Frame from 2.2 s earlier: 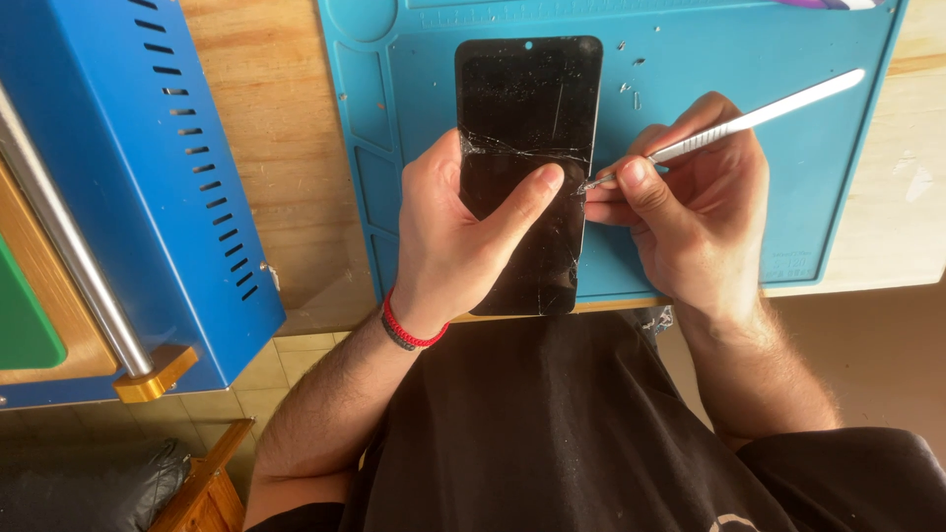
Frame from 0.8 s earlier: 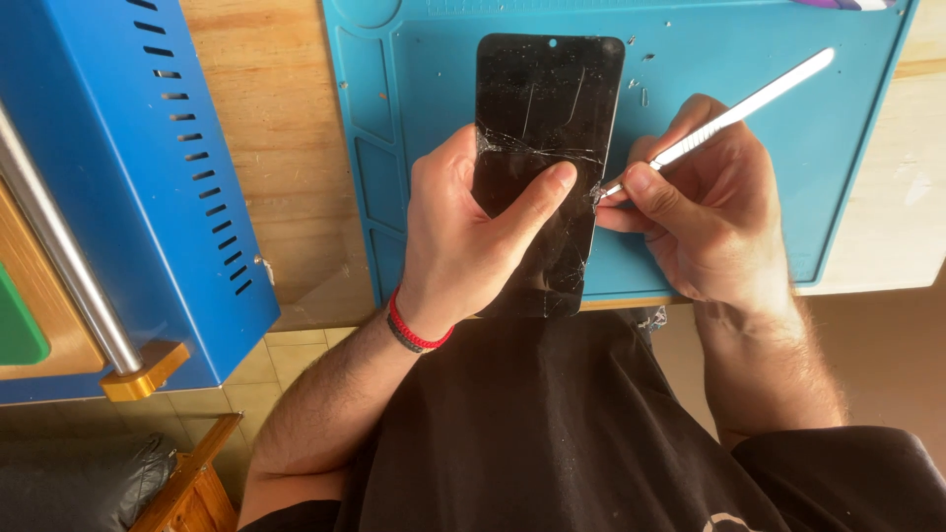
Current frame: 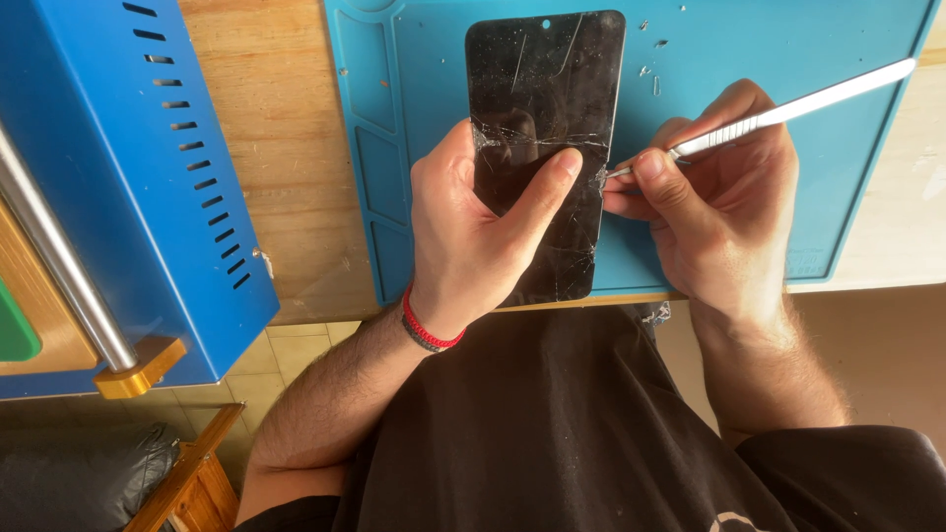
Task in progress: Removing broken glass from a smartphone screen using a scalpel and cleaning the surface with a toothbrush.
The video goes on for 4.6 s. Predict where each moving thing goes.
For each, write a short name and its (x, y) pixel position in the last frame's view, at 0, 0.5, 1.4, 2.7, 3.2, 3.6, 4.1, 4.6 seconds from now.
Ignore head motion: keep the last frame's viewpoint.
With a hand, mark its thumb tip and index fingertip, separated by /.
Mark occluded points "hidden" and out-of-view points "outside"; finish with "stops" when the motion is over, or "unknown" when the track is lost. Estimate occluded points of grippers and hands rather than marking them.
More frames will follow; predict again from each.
cracked black smartphone screen: (540, 158) (540, 160) (542, 151) (547, 139) stops
left hand: (572, 155)/(530, 175) (572, 155)/(533, 171) (575, 135)/(532, 162) (606, 173)/(564, 132) (603, 163)/(575, 128) (597, 161)/(569, 128) (600, 157)/(570, 128) (592, 155)/(560, 129)
right hand: (642, 156)/(687, 147) (634, 164)/(671, 150) (645, 147)/(673, 144) (647, 151)/(681, 143) (646, 153)/(678, 144) (650, 149)/(681, 145) (650, 148)/(678, 147) (662, 142)/(700, 141)

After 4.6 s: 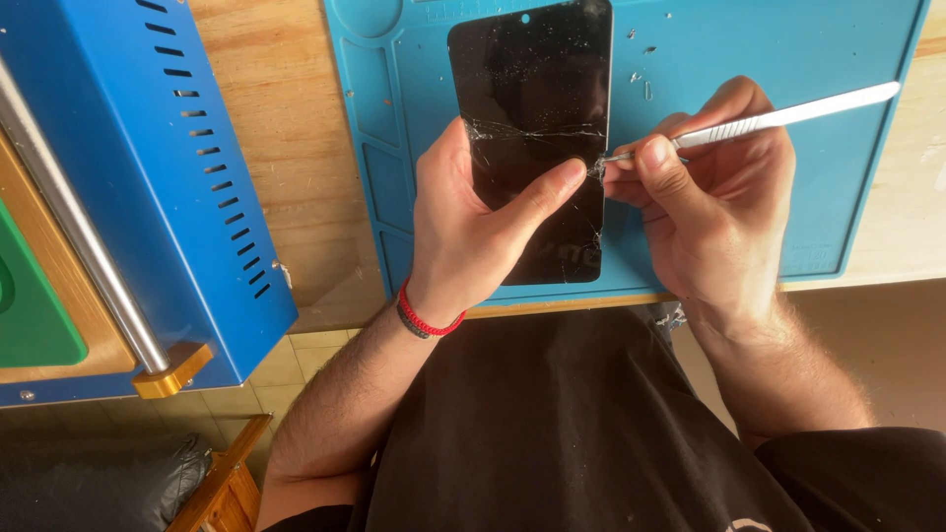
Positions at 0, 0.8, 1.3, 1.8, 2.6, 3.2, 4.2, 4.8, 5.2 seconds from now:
cracked black smartphone screen: (535, 145) (544, 155) (554, 162) (555, 165) (550, 164) (549, 157) (539, 152) (536, 145) (530, 135)
silver metal scalpel: (748, 126) (744, 121) (735, 108) (726, 100) (715, 102) (740, 122) (735, 121) (729, 109) (768, 105)
left hand: (577, 160)/(548, 137) (579, 172)/(552, 142) (584, 176)/(554, 156) (587, 179)/(565, 145) (585, 178)/(562, 151) (581, 174)/(543, 165) (578, 158)/(548, 137) (579, 147)/(555, 124) (567, 145)/(540, 126)
right hand: (646, 145)/(685, 142) (626, 162)/(676, 142) (620, 172)/(665, 145) (631, 174)/(660, 148) (641, 184)/(654, 164) (627, 164)/(678, 143) (634, 149)/(684, 137) (633, 140)/(665, 138) (670, 116)/(704, 113)

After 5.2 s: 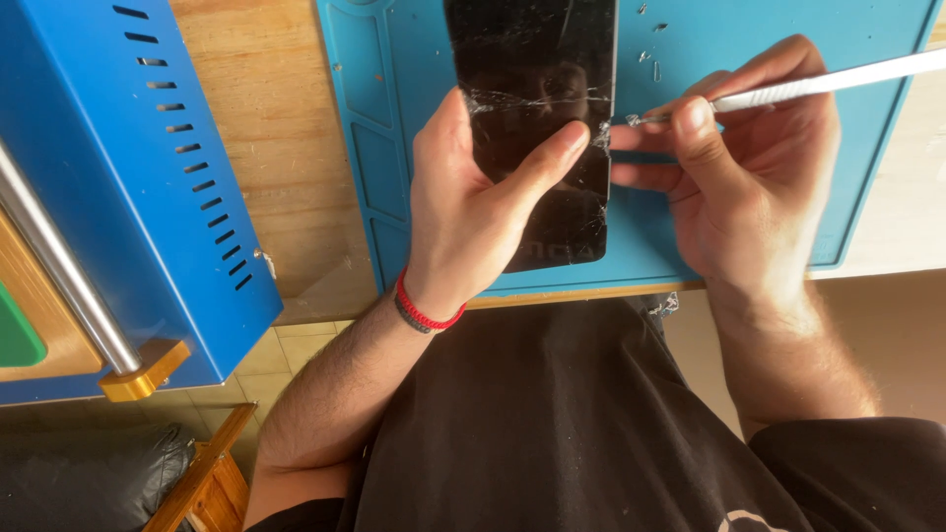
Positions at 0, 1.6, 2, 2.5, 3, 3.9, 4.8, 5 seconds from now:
cracked black smartphone screen: (540, 118) (490, 122) (485, 119) (517, 114) (516, 113) (514, 109) (506, 104) (502, 104)
silver metal scalpel: (791, 90) hidden outside stops
purple toothbrush: hidden outside (755, 50) (683, 135) (737, 97) (741, 131) (740, 87) (771, 38)
left hand: (579, 129)/(550, 109) (532, 133)/(505, 116) (513, 121)/(493, 139) (540, 106)/(464, 167) (536, 104)/(484, 159) (539, 102)/(462, 164) (535, 113)/(492, 140) (531, 113)/(470, 162)
right hand: (687, 101)/(721, 98) outside (805, 29)/(748, 3) (689, 131)/(682, 123) (738, 85)/(734, 81) (745, 138)/(731, 115) (685, 54)/(697, 55) (627, 110)/(787, 38)

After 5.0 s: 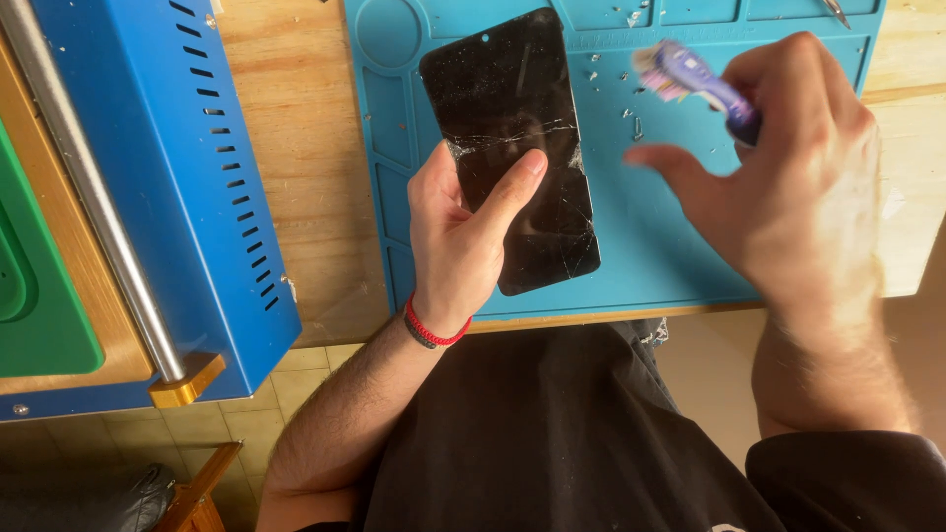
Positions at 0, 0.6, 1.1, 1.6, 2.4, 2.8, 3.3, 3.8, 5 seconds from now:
cracked black smartphone screen: (513, 151) (513, 149) (521, 151) (527, 157) (515, 155) (515, 156) (525, 162) (529, 166) (524, 170)
purple toothbrush: (730, 102) (662, 167) (674, 186) (655, 192) (721, 124) (713, 114) (680, 167) (714, 122) outside
left hand: (537, 159)/(485, 198) (537, 152)/(522, 152) (546, 158)/(470, 202) (548, 159)/(522, 175) (537, 149)/(454, 192) (542, 152)/(474, 191) (546, 158)/(459, 193) (550, 157)/(490, 189) (546, 160)/(456, 195)
right hand: (616, 156)/(743, 102) (664, 158)/(656, 152) (676, 173)/(659, 171) (645, 180)/(629, 181) (735, 122)/(720, 115) (722, 105)/(712, 101) (689, 138)/(641, 176) (728, 61)/(679, 125) outside

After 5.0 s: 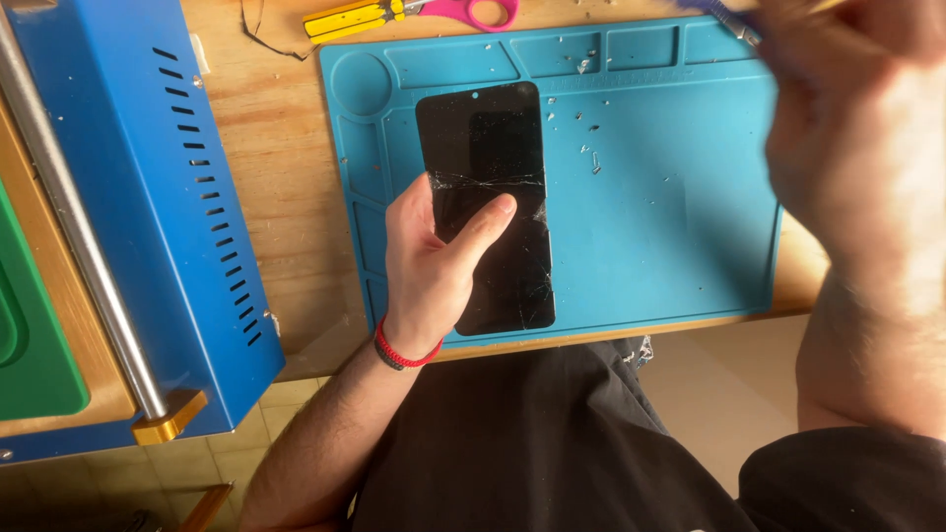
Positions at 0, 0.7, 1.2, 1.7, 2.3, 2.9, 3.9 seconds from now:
cracked black smartphone screen: (488, 208) (488, 210) (484, 214) (494, 205) (498, 210) (506, 213) (513, 217)
silver metal scalpel: (741, 33) (741, 33) (692, 35) (744, 167) (635, 190) stops
purple toothbrush: (742, 19) (493, 17) (493, 17) hidden hidden hidden hidden
left hand: (508, 199)/(427, 233) (510, 200)/(440, 234) (505, 201)/(476, 221) (515, 213)/(505, 205) (521, 213)/(461, 247) (526, 215)/(495, 231) (532, 214)/(521, 209)
right hand: (815, 50)/(755, 15) outside/(826, 14) (742, 43)/(752, 49) (772, 210)/(772, 189) (629, 203)/(664, 200) (607, 207)/(632, 207) (604, 220)/(629, 211)

